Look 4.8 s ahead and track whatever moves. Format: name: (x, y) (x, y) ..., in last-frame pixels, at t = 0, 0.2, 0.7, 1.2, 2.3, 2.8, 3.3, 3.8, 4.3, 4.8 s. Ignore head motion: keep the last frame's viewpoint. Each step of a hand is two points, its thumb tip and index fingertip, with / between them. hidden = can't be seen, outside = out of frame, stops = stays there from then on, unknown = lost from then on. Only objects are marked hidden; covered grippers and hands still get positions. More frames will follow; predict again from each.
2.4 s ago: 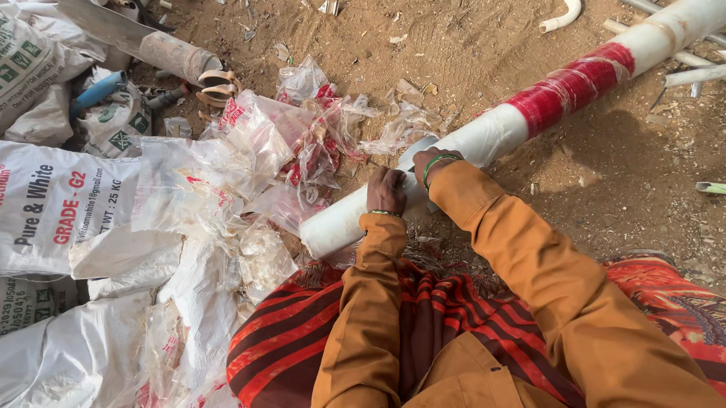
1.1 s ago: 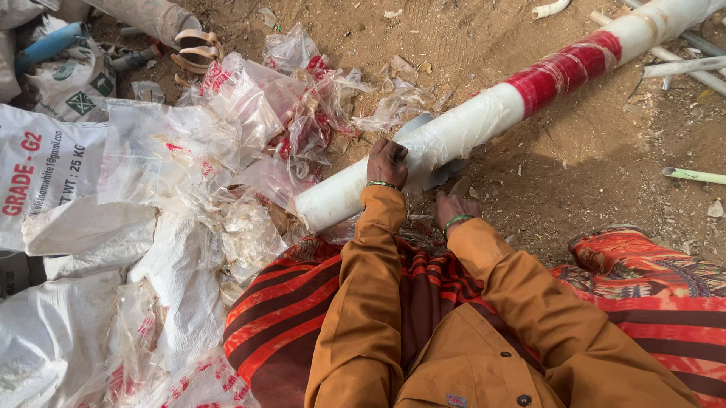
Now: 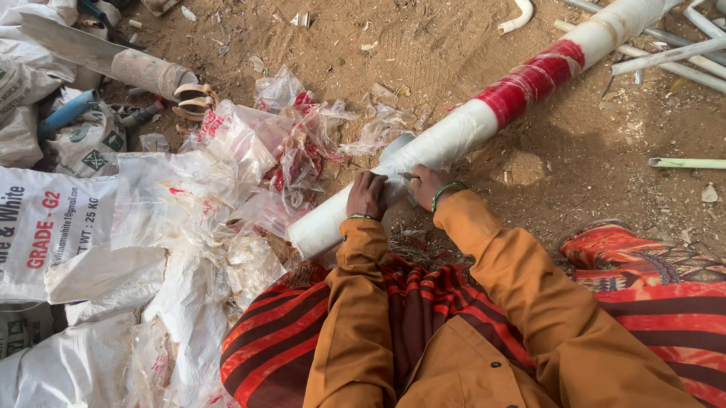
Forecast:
large white pipe with red band: (488, 110) (488, 109) (488, 106) (487, 115) (489, 111) (489, 112) (481, 112) (484, 106) (474, 109) (466, 112)
small metal scraper blade: (407, 176) (396, 172) (406, 169) (437, 187) (401, 157) (397, 154) (418, 147) (388, 163) (394, 161) (399, 170)
left hand: (385, 186)/(386, 176) (382, 188)/(382, 179) (383, 185)/(383, 177) (385, 195)/(384, 189) (382, 198)/(382, 184) (377, 196)/(377, 195) (380, 185)/(383, 170) (378, 172)/(377, 165) stops
right hand: (415, 181)/(418, 173) (413, 181)/(409, 170) (418, 180)/(421, 177) (438, 194)/(447, 185) (388, 173)/(404, 153) (384, 168)/(399, 155) (419, 153)/(425, 157) (403, 175)/(402, 164) (403, 171)/(408, 165) (407, 182)/(413, 179)

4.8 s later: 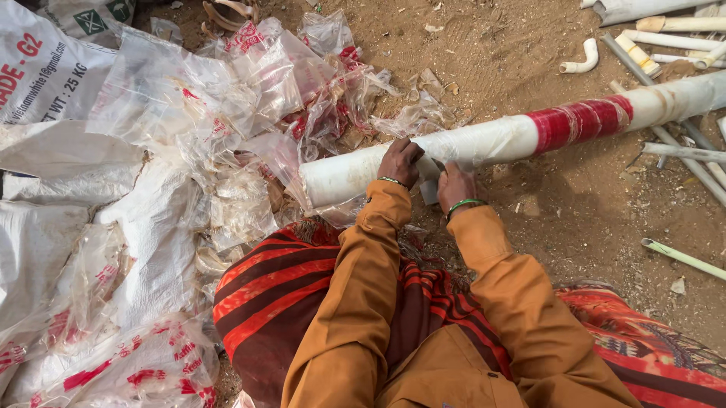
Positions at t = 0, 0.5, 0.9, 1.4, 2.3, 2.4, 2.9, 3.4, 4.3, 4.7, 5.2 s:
large white pipe with red band: (532, 133) (532, 132) (535, 144) (544, 136) (551, 130) (550, 133) (550, 138) (547, 134) (550, 135) (534, 137) (544, 137)
small metal scraper blade: (439, 164) (440, 177) (462, 223) (468, 219) (476, 210) (475, 215) (482, 216) (449, 151) (451, 147) (441, 150) (448, 154)
left hand: (415, 159)/(417, 156) (416, 160)/(417, 159) (412, 161)/(417, 158) (420, 159)/(423, 156) (415, 157)/(421, 155) (416, 155)/(423, 151) (420, 152)/(423, 147) (413, 157)/(416, 156) (421, 172)/(423, 139) (402, 164)/(403, 153) (416, 160)/(409, 158)
right hand: (443, 179)/(449, 178) (444, 191)/(449, 187) (448, 222)/(452, 224) (444, 217)/(449, 214) (441, 199)/(442, 191) (441, 222)/(446, 219) (453, 213)/(463, 210) (434, 154)/(451, 134) (440, 152)/(454, 130) (432, 155)/(448, 132) (439, 164)/(454, 134)

